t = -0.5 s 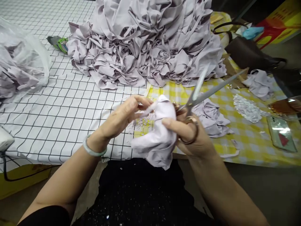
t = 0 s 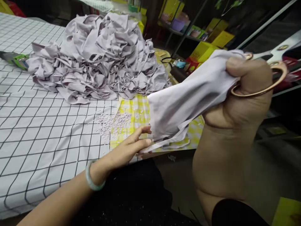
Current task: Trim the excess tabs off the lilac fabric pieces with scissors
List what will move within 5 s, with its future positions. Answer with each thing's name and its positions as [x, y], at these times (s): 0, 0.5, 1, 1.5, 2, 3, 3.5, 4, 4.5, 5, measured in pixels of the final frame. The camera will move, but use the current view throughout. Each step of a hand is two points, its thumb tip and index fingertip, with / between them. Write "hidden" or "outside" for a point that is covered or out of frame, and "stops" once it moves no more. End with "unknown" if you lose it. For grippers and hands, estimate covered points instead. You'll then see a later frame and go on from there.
metal scissors with copper handles: [194, 106] outside [168, 143] [128, 137] [127, 134] [131, 134] [122, 166] [146, 110] [184, 116] [189, 122]
lilac fabric piece with straps: [188, 100] [214, 116] [143, 155] [118, 158] [122, 147] [126, 147] [96, 164] [130, 39] hidden hidden
lilac fabric piece with straps: hidden hidden hidden hidden hidden hidden hidden hidden [168, 118] [175, 119]
left hand: [150, 141]/[153, 130] [176, 178]/[184, 183] [138, 161]/[140, 180] [114, 130]/[118, 144] [118, 126]/[124, 132] [123, 127]/[127, 133] [76, 130]/[85, 146] [140, 28]/[133, 29] [167, 110]/[164, 115] [175, 114]/[172, 120]

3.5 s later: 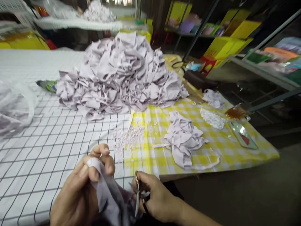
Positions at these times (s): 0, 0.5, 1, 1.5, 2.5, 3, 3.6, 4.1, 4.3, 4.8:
metal scissors with copper handles: [139, 196] [162, 129] [208, 130] [216, 139] [267, 115] [164, 148] [142, 158] [128, 154] [130, 154] [133, 152]
lilac fabric piece with straps: [112, 198] [140, 59] hidden hidden hidden hidden hidden hidden hidden hidden
lilac fabric piece with straps: hidden hidden [187, 132] [197, 136] [199, 137] [160, 178] [137, 165] [123, 163] [126, 162] [132, 164]
left hand: [92, 163]/[101, 180] [150, 48]/[143, 49] [185, 123]/[181, 128] [196, 130]/[193, 137] [179, 153]/[183, 166] [161, 149]/[169, 169] [131, 150]/[138, 158] [111, 149]/[119, 157] [118, 147]/[125, 155] [122, 147]/[129, 152]
right hand: [133, 210]/[139, 196] [151, 126]/[158, 119] [197, 131]/[204, 132] [204, 136]/[211, 135] [213, 118]/[221, 116] [150, 158]/[152, 154] [132, 172]/[149, 167] [119, 166]/[137, 162] [122, 166]/[139, 162] [123, 161]/[141, 161]

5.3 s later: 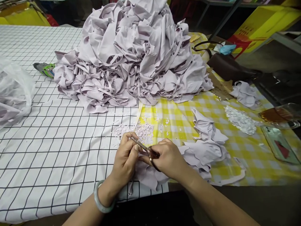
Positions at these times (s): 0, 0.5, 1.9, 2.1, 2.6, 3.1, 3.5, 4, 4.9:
metal scissors with copper handles: [147, 150] [167, 154] outside outside [136, 172] [128, 187] [133, 192] [143, 168] [145, 163]
lilac fabric piece with straps: [148, 175] [138, 177] [109, 195] [106, 188] [102, 197] [104, 219] [108, 221] [104, 185] [112, 173]
left hand: [138, 144]/[143, 153] [89, 181]/[89, 207] [134, 215]/[141, 211] [122, 210]/[130, 204] [103, 219]/[114, 220] [89, 207]/[100, 208] [100, 204]/[111, 212] [128, 168]/[133, 180] [135, 161]/[142, 169]
right hand: [137, 156]/[155, 162] [163, 158]/[164, 153] outside outside [116, 187]/[124, 178] [108, 218]/[107, 201] [112, 201]/[120, 196] [132, 187]/[149, 176] [135, 174]/[153, 173]

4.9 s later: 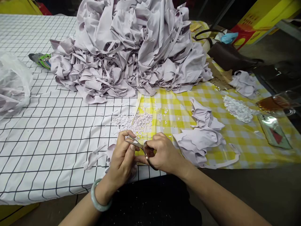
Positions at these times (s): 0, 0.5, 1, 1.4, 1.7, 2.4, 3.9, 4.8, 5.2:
metal scissors with copper handles: [143, 148] [157, 140] [105, 180] [109, 36] [174, 40] [227, 116] [202, 128] [193, 157] [159, 144]
lilac fabric piece with straps: [111, 154] [115, 153] [102, 158] [76, 29] [145, 31] hidden hidden hidden hidden
lilac fabric piece with straps: [198, 143] [198, 143] [198, 143] [198, 143] [198, 143] [193, 140] [178, 118] [165, 151] [148, 158]
left hand: [133, 143]/[140, 151] [139, 141]/[143, 150] [100, 174]/[96, 154] [82, 32]/[84, 5] [138, 46]/[139, 37] [193, 132]/[189, 130] [183, 147]/[172, 141] [162, 146]/[167, 163] [136, 141]/[145, 152]
right hand: [134, 157]/[151, 157] [147, 145]/[166, 150] [112, 177]/[109, 176] [88, 36]/[87, 18] [162, 43]/[170, 41] [212, 122]/[226, 115] [186, 128]/[194, 126] [173, 151]/[183, 149] [146, 159]/[154, 149]

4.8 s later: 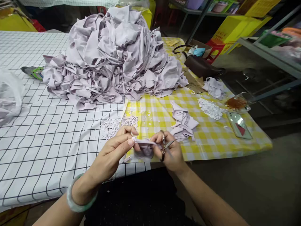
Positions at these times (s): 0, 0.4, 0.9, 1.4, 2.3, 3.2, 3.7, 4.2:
metal scissors with copper handles: [164, 148] [140, 141] [131, 141] [130, 141] [164, 130] [167, 190] [132, 156] [132, 147]
lilac fabric piece with straps: [146, 147] [128, 153] [124, 148] [126, 150] [134, 144] [122, 155] [99, 166] [117, 160]
left hand: [133, 138]/[139, 151] [119, 139]/[126, 147] [117, 135]/[123, 144] [120, 136]/[125, 146] [113, 137]/[113, 151] [133, 169]/[137, 175] [110, 175]/[121, 182] [116, 143]/[122, 155]
right hand: [149, 145]/[157, 143] [128, 154]/[136, 146] [121, 151]/[138, 148] [120, 149]/[137, 149] [148, 137]/[156, 129] [154, 205]/[160, 195] [115, 167]/[126, 158] [119, 160]/[129, 151]

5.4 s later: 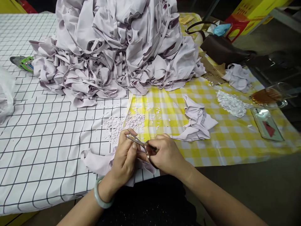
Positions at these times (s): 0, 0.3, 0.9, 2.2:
metal scissors with copper handles: [144, 146] [148, 140] [118, 169] outside
lilac fabric piece with straps: [111, 163] [118, 163] [106, 168] [162, 12]
lilac fabric piece with straps: [198, 121] [198, 121] [198, 121] [220, 117]
left hand: [133, 143]/[141, 152] [134, 140]/[138, 151] [106, 169]/[107, 151] [202, 137]/[194, 139]
right hand: [138, 153]/[153, 156] [142, 145]/[157, 148] [95, 186]/[107, 170] [257, 101]/[260, 99]

